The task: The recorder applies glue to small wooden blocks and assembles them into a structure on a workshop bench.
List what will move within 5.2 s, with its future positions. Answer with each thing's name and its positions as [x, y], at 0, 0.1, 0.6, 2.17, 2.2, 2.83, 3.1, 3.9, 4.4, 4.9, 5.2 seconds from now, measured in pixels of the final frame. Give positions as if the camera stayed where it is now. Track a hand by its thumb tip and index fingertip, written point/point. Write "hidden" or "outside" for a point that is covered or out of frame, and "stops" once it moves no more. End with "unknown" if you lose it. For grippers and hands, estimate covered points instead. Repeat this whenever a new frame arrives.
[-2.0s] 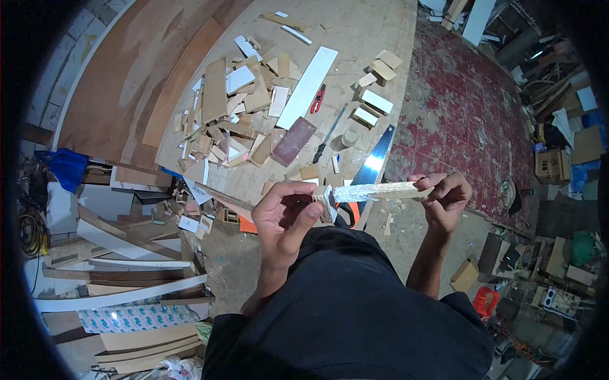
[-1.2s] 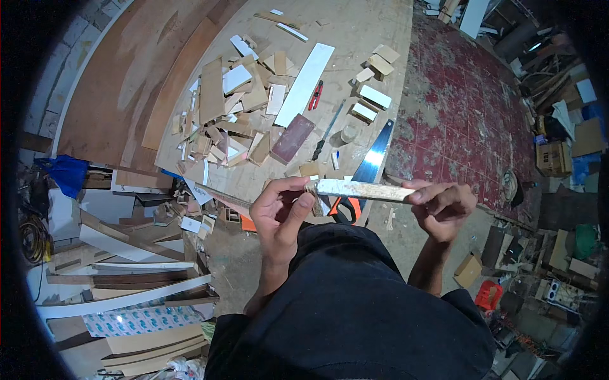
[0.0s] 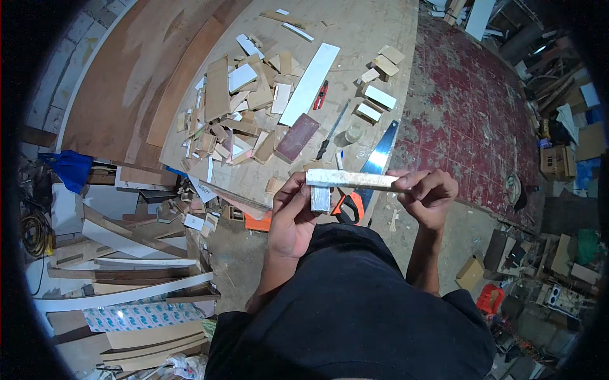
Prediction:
flat wooden glue stick: [354, 180] [352, 198] [350, 212] [299, 213] [298, 215] [305, 185] [306, 191] [360, 190] [345, 190] [350, 184] [354, 171]
small plywood block: [320, 194] [319, 190] [311, 189] [241, 189] [241, 188] [251, 177] [268, 170] [293, 173] [299, 172] stops
left hand: [298, 187]/[312, 174] [297, 185]/[310, 173] [292, 187]/[306, 174] [234, 186]/[236, 173] [232, 184]/[234, 170] [243, 175]/[237, 167] [258, 168]/[254, 162] [270, 167]/[282, 150] [278, 164]/[293, 156] [283, 165]/[299, 152] [280, 163]/[298, 150]
right hand: [406, 196]/[420, 198] [405, 203]/[419, 206] [403, 210]/[418, 213] [340, 233]/[357, 243] [341, 233]/[356, 243] [344, 225]/[355, 247] [339, 244]/[345, 251] [401, 203]/[418, 200] [387, 203]/[401, 201] [387, 197]/[399, 194] [392, 189]/[405, 184]

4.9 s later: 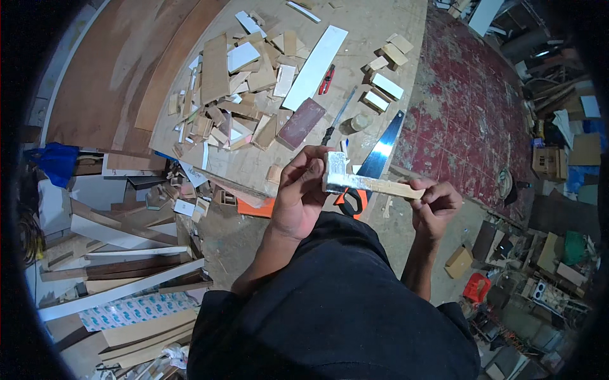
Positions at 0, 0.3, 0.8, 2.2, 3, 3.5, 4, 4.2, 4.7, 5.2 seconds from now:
flat wooden glue stick: [377, 185] [382, 172] [370, 170] [370, 165] [384, 165] [388, 184] [396, 184] [393, 191] [390, 188] [380, 194]
small plywood block: [334, 171] [333, 171] [331, 176] [334, 158] [337, 165] [337, 167] [338, 169] [334, 167] [329, 158] [330, 163]
left hand: [312, 164]/[327, 149] [309, 162]/[326, 147] [308, 164]/[320, 152] [316, 156]/[324, 150] [327, 167]/[330, 146] unknown
right hand: [414, 201]/[426, 199] [420, 193]/[433, 190] [409, 189]/[421, 186] [402, 175]/[412, 174] [424, 167]/[428, 163] [437, 198]/[444, 192] [441, 206]/[451, 208] [430, 207]/[440, 212] [429, 210]/[439, 217] [419, 217]/[440, 227]

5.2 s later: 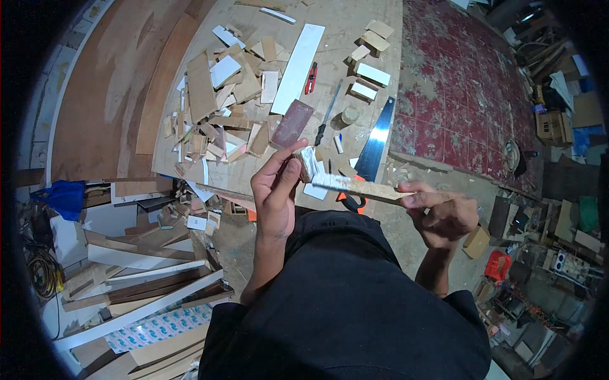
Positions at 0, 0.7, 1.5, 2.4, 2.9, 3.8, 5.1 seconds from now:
flat wooden glue stick: [362, 188] [373, 177] [371, 177] [349, 169] [355, 168] [354, 173] [356, 184]
small plywood block: [307, 164] [310, 167] [312, 174] [303, 155] [292, 156] [297, 161] [305, 165]
left hand: [297, 160]/[301, 141] [294, 160]/[307, 145] [307, 177]/[306, 150] [310, 164]/[289, 149] [289, 170]/[268, 145] [275, 162]/[290, 141] [284, 161]/[306, 147]
right hand: [406, 207]/[431, 215] [423, 195]/[440, 199] [420, 184]/[426, 172] [385, 205]/[395, 199] [393, 213]/[402, 214] [397, 206]/[407, 215] [402, 204]/[414, 211]

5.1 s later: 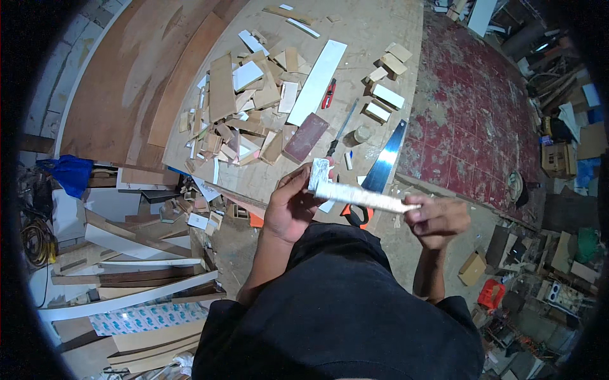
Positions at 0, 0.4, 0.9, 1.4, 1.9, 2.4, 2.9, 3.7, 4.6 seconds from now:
flat wooden glue stick: [364, 198] [370, 199] [357, 180] [337, 177] [323, 184] [331, 197] [351, 179] [338, 195] [336, 192]
small plywood block: [319, 176] [321, 176] [320, 182] [297, 174] [288, 168] [295, 171] [305, 173] [302, 175] [295, 179]
left hand: [300, 170]/[321, 159] [302, 172]/[324, 162] [303, 178]/[316, 164] [278, 168]/[295, 160] [268, 163]/[287, 157] [276, 170]/[294, 161] [285, 172]/[300, 163] [283, 175]/[298, 164] [275, 175]/[292, 167]
right hand: [406, 219]/[416, 227] [409, 221]/[420, 228] [397, 209]/[408, 215] [373, 207]/[379, 209] [356, 205]/[363, 208] [372, 210]/[380, 213] [392, 201]/[398, 205] [381, 209]/[391, 213] [374, 209]/[384, 211]

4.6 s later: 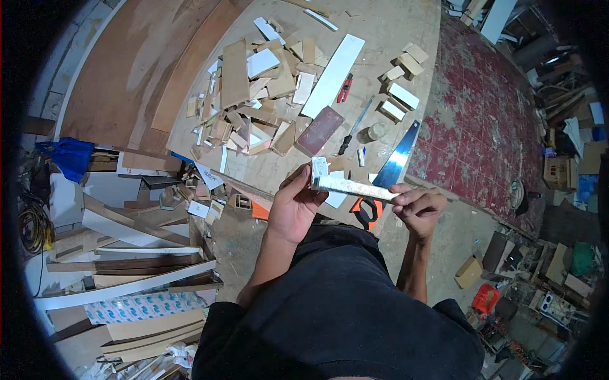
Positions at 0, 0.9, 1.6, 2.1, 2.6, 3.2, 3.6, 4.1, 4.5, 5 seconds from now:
flat wooden glue stick: [357, 189] [399, 137] [385, 129] stops
small plywood block: [319, 173] [284, 167] [259, 187] [284, 198] [274, 208] [275, 212] [301, 200] [325, 196] [331, 188] [341, 184]
square plywood panel with attached block: hidden hidden [295, 179] [295, 179] [294, 179] [292, 185] [326, 174] [357, 173] [361, 175] [378, 181]
left hand: [298, 167]/[316, 160] [271, 168]/[274, 161] [250, 191]/[250, 183] [291, 196]/[284, 190] [274, 207]/[268, 202] [275, 210]/[277, 200] [300, 198]/[308, 181] [326, 196]/[336, 178] [330, 184]/[340, 171] [339, 177]/[351, 169]
right hand: [397, 209]/[407, 211] [412, 145]/[412, 144] [387, 131]/[389, 124] [310, 203]/[315, 183] [302, 193]/[305, 172] [295, 203]/[310, 183] [321, 202]/[331, 180] [342, 196]/[357, 177] [371, 185]/[362, 180] [388, 194]/[369, 175]

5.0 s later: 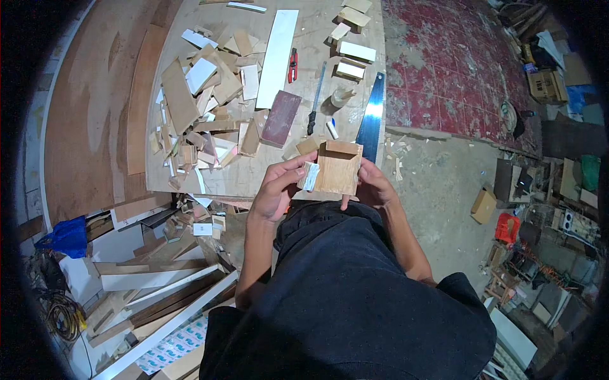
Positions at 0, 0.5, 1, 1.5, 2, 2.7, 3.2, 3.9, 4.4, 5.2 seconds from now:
small plywood block: [308, 177] [321, 172] [331, 166] [338, 170] [339, 168] [338, 168] [335, 173] [330, 176] [284, 194] [212, 262]
square plywood panel with attached block: [338, 169] [355, 166] [384, 175] [382, 182] [379, 180] [366, 172] [361, 175] [347, 181] [265, 208] [173, 288]
left hand: [302, 171]/[315, 155] [318, 166]/[328, 145] [335, 174]/[323, 143] [345, 182]/[333, 151] [348, 179]/[334, 146] [343, 193]/[328, 149] [338, 196]/[323, 153] [317, 180]/[311, 153] [274, 201]/[285, 184] [205, 270]/[208, 263]
right hand: [362, 170]/[338, 154] [375, 173]/[351, 151] [369, 198]/[390, 159] [364, 203]/[388, 165] [364, 202]/[386, 163] [362, 199]/[379, 147] [363, 205]/[375, 138] [357, 203]/[373, 151] [317, 215]/[318, 159] [237, 266]/[211, 226]

